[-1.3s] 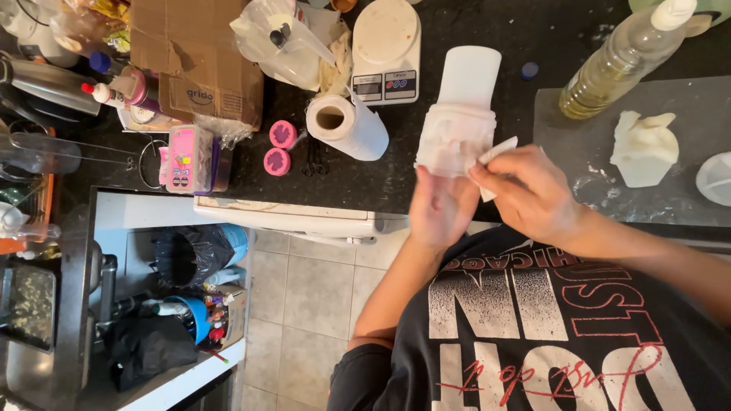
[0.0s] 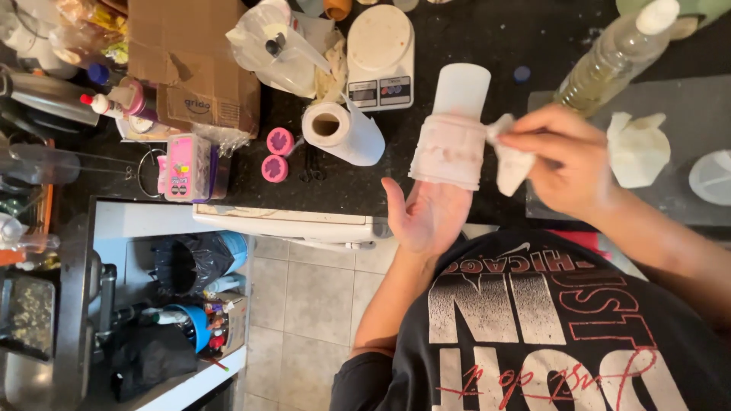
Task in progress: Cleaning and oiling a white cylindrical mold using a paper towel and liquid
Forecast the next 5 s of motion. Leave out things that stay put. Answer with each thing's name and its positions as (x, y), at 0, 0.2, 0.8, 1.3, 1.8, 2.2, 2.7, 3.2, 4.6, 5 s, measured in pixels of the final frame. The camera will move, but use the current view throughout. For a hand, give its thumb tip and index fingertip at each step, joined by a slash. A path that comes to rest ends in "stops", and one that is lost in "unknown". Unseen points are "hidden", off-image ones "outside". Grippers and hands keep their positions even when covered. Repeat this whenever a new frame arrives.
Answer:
white cylindrical mold: (453, 129) (450, 130) (453, 134) (434, 132) (445, 122) (449, 120) (461, 133) (454, 139) (470, 137) (473, 133)
crumpled white paper towel: (509, 158) (496, 146) (495, 163) (525, 145) (532, 162) stops
plastic bottle of yellow oil: (611, 64) (611, 64) (611, 64) (611, 64) (611, 64) (608, 55) (535, 64) (518, 113) (524, 93) (508, 81)
left hand: (384, 176)/(448, 127) (379, 176)/(450, 125) (399, 183)/(452, 135) (392, 188)/(425, 153) (416, 164)/(418, 138) (431, 156)/(427, 145) (426, 148)/(437, 137) (413, 145)/(429, 133) (425, 138)/(442, 131) (427, 138)/(444, 128)
right hand: (513, 138)/(498, 139) (505, 144)/(483, 144) (504, 145)/(489, 155) (543, 135)/(559, 111) (540, 153)/(562, 133) (577, 82)/(680, 29) (574, 105)/(545, 20) (577, 133)/(520, 61) (581, 96)/(515, 33) (568, 112)/(507, 17)

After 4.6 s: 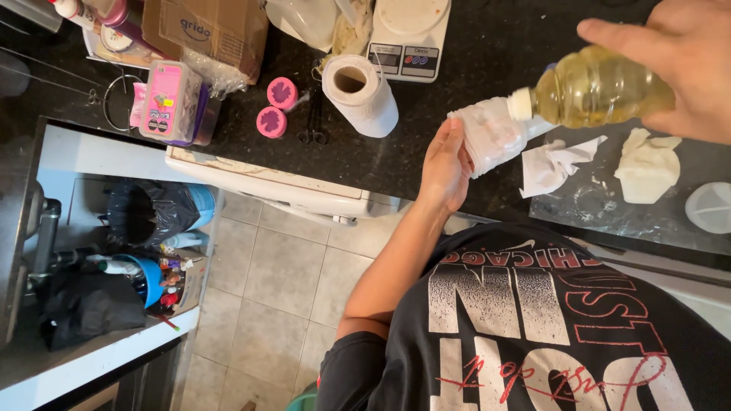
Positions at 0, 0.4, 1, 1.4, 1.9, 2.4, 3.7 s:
white cylindrical mold: (500, 129) (508, 125) (497, 120) (511, 106) (540, 109) (533, 112) (518, 93)
plastic bottle of yellow oil: (596, 89) (594, 70) (637, 41) (670, 33) stops
left hand: (454, 121)/(472, 117) (459, 121)/(477, 114) (437, 125)/(473, 117) (436, 124)/(499, 99) (440, 135)/(521, 106) (433, 137)/(516, 104) (403, 149)/(488, 100)
right hand: (632, 107)/(587, 25) (624, 119)/(592, 3) (606, 40)/outside (589, 131)/(599, 86) (532, 185)/(514, 129) (522, 208)/(500, 140) (502, 213)/(496, 142)

